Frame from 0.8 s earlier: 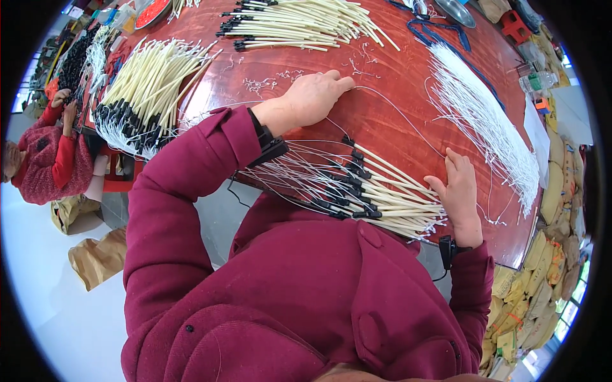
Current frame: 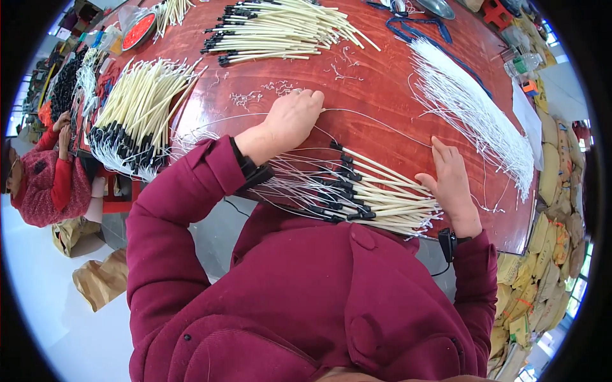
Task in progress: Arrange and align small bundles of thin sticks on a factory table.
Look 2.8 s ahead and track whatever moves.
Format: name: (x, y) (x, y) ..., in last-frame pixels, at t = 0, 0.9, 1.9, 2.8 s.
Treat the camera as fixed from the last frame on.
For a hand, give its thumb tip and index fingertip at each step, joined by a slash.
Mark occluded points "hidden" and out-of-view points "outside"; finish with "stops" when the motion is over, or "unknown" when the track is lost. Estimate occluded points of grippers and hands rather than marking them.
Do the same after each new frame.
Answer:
cream stick with black tip: (380, 165) (375, 124) (375, 129) (372, 130)
single thin white string: (406, 137) (441, 173) (461, 169) (461, 169)
left hand: (314, 111)/(318, 103) (409, 150)/(412, 145) (369, 129)/(379, 125) (375, 134)/(379, 129)
right hand: (423, 175)/(436, 143) (413, 172)/(424, 138) (417, 191)/(426, 162) (410, 181)/(420, 147)

